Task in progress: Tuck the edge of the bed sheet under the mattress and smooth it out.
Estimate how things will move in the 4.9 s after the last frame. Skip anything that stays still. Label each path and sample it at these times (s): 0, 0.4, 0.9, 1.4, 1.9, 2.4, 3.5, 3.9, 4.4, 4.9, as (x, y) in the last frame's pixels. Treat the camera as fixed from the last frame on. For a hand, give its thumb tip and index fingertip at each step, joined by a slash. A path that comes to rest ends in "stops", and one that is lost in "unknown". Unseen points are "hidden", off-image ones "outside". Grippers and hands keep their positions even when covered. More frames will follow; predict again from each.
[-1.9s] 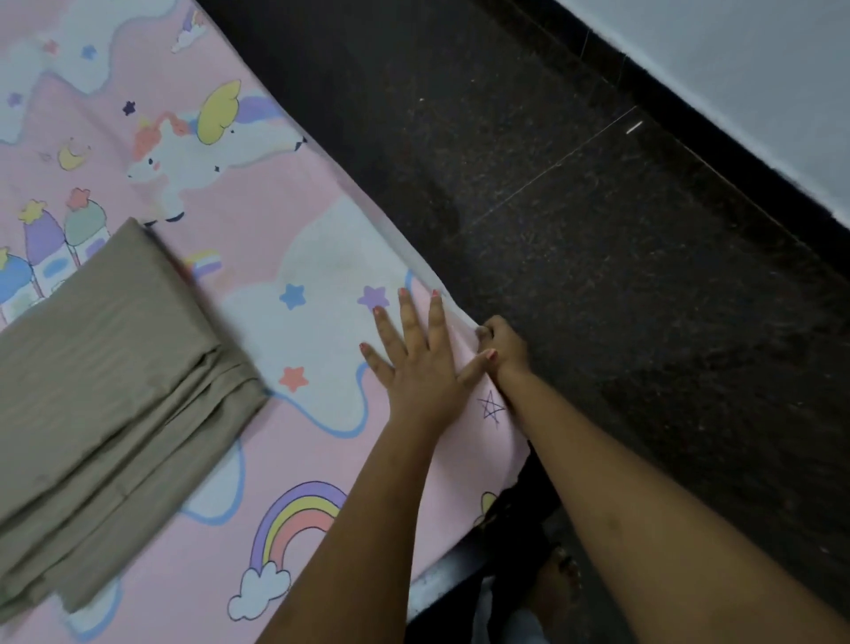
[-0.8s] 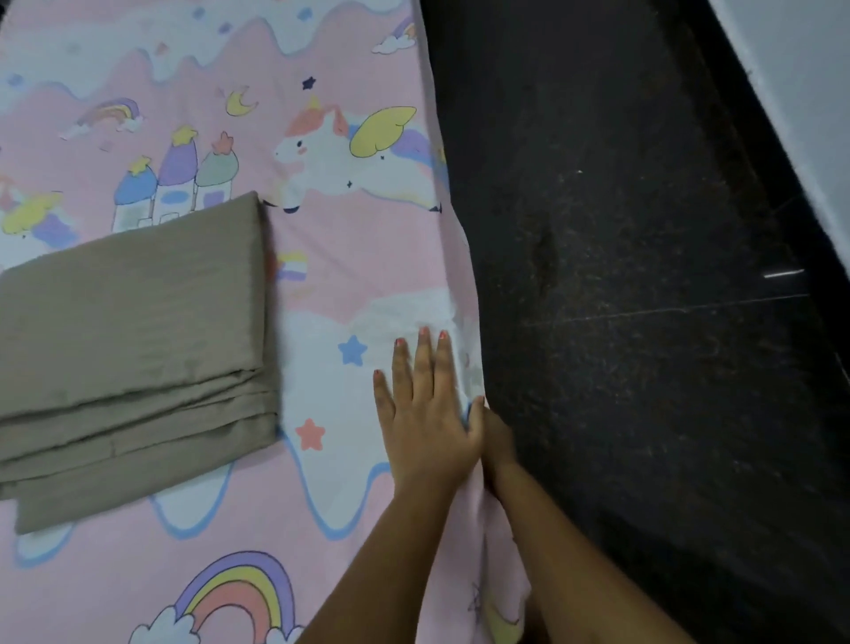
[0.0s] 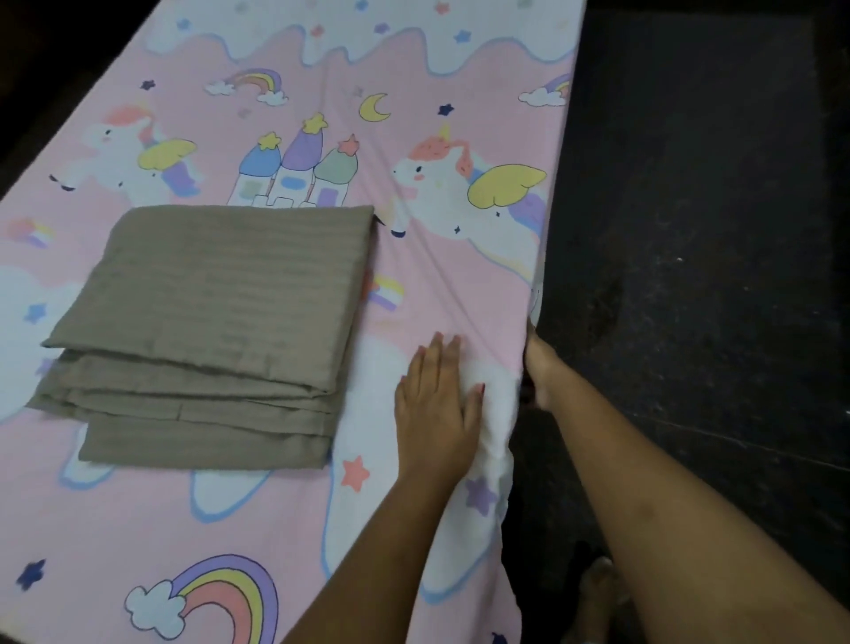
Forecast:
pink unicorn-print bed sheet: (332, 173) (356, 163) (364, 136) (367, 119) (371, 131) (364, 128) (389, 58) (402, 25) outside outside
left hand: (480, 381)/(454, 337) (493, 311)/(443, 294) (488, 280)/(451, 278) (492, 185)/(463, 192) (488, 177)/(457, 178) (491, 183)/(461, 183) (533, 87)/(504, 73) (542, 54)/(511, 48) (553, 5)/outside outside
right hand: (517, 317)/(496, 343) (534, 323)/(529, 336) (536, 240)/(536, 257) (550, 216)/(540, 223) (546, 210)/(534, 208) (558, 214)/(564, 223) (563, 54)/(553, 74) (580, 56)/(574, 70) (596, 22)/(598, 34) outside

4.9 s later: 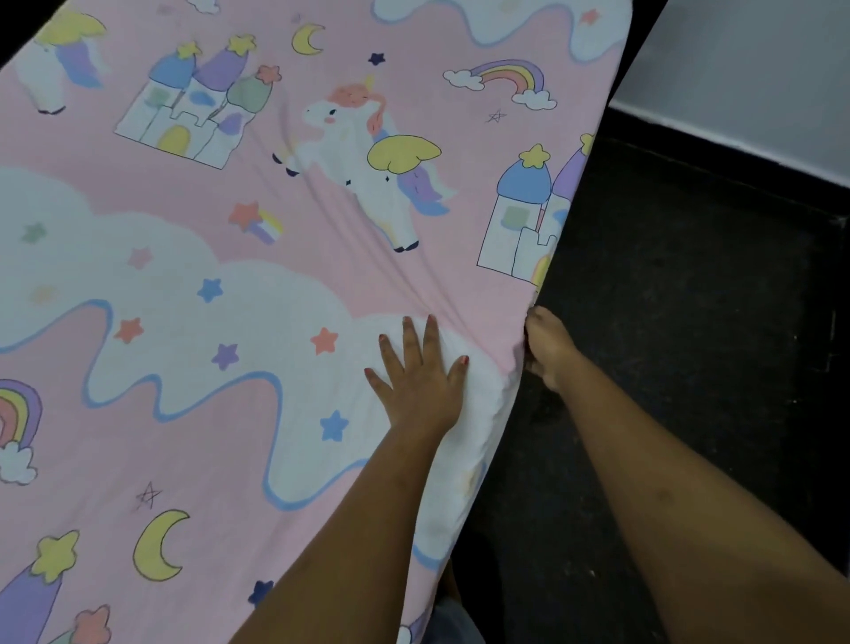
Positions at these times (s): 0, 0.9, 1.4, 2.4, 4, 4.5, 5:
pink unicorn-print bed sheet: (266, 292) (328, 211) (359, 172) (359, 136) (363, 80) (360, 94) (390, 73)
left hand: (459, 352)/(426, 313) (510, 255)/(476, 222) (534, 217)/(497, 189) (479, 188)/(456, 164) (473, 98)/(434, 77) (511, 48)/(490, 32) (535, 49)/(511, 25)
right hand: (520, 311)/(505, 314) (543, 258)/(534, 272) (576, 183)/(558, 207) (482, 175)/(462, 168) outside (582, 14)/(577, 36) (574, 2)/(579, 26)

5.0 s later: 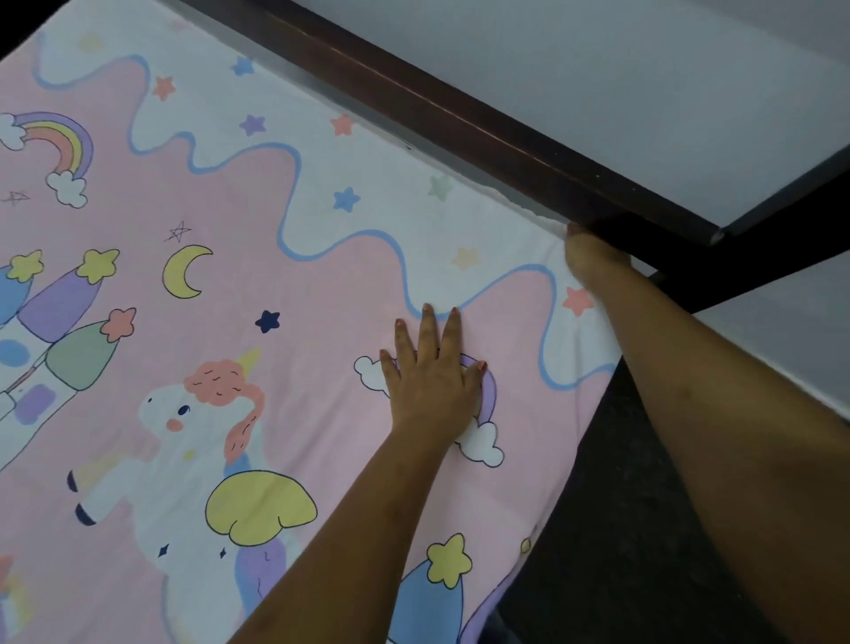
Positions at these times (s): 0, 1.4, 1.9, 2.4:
pink unicorn-print bed sheet: (266, 345) (342, 363) (363, 351) (371, 350)
left hand: (474, 356)/(451, 304) (539, 377)/(486, 313) (548, 381)/(487, 314) (571, 366)/(550, 307)
right hand: (563, 255)/(570, 272) (565, 387)/(552, 385) (571, 373)/(553, 372) (599, 332)/(573, 337)

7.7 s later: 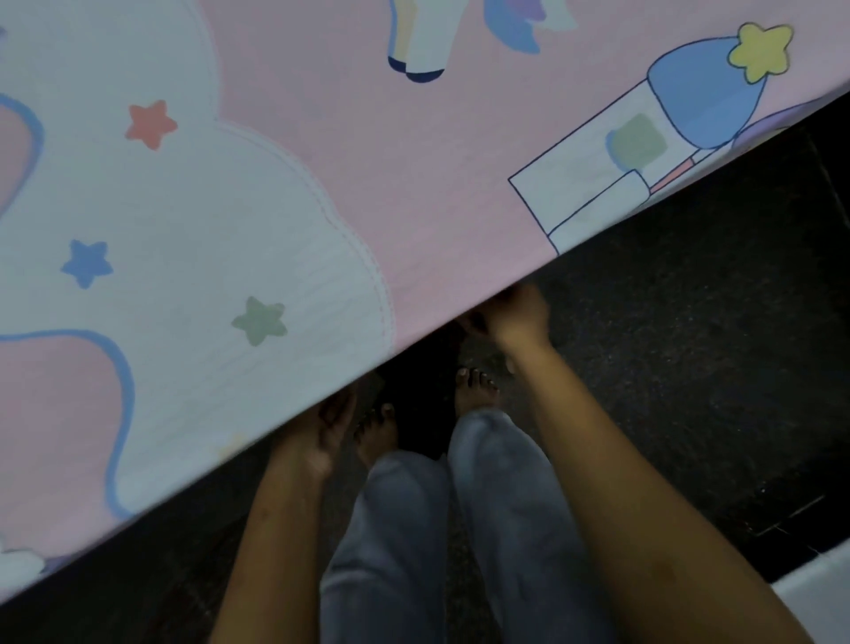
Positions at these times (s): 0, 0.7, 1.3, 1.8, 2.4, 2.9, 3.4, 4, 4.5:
pink unicorn-print bed sheet: (292, 186) (33, 103) outside outside outside outside outside outside outside
left hand: (327, 385)/(336, 372) (99, 384)/(40, 357) outside outside outside outside outside outside outside
right hand: (475, 296)/(471, 293) (263, 174)/(275, 97) outside outside outside outside outside outside outside

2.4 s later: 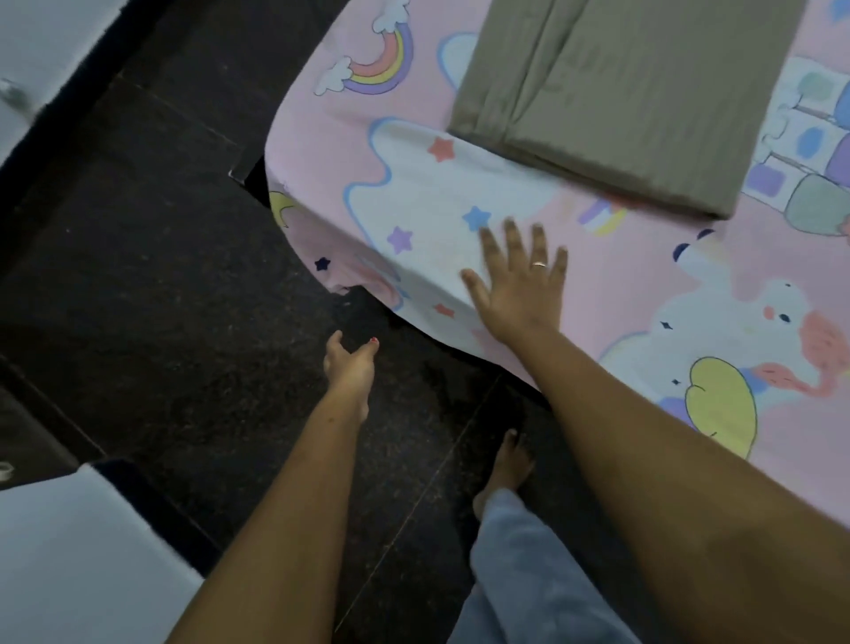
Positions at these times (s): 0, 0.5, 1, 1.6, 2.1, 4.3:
pink unicorn-print bed sheet: (624, 266) outside outside outside (150, 71) (345, 178)
left hand: (370, 336)/(335, 330) (334, 251)/(291, 236) (277, 249)/(302, 236) (284, 240)/(269, 250) (312, 238)/(321, 244) (315, 337)/(313, 329)
right hand: (466, 270)/(487, 225) (373, 194)/(384, 156) (236, 155)/(252, 123) (307, 188)/(335, 149) (338, 296)/(346, 274) (363, 286)/(385, 274)

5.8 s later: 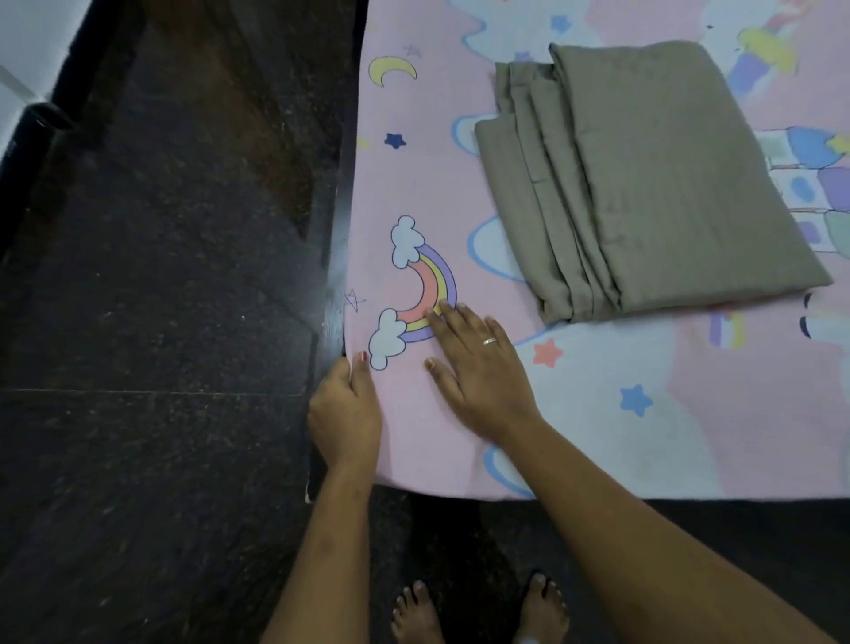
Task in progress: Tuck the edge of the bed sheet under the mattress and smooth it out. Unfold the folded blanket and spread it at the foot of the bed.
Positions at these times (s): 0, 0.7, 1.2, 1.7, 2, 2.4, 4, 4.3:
pink unicorn-print bed sheet: (624, 359) outside hidden hidden hidden hidden hidden hidden
olive-grey blanket: (644, 186) (664, 128) (644, 108) hidden hidden hidden hidden hidden
left hand: (357, 353)/(365, 383) (479, 270)/(468, 228) (482, 288)/(473, 231) unknown
right hand: (432, 357)/(434, 316) (562, 262)/(611, 209) (683, 238)/(670, 235) unknown

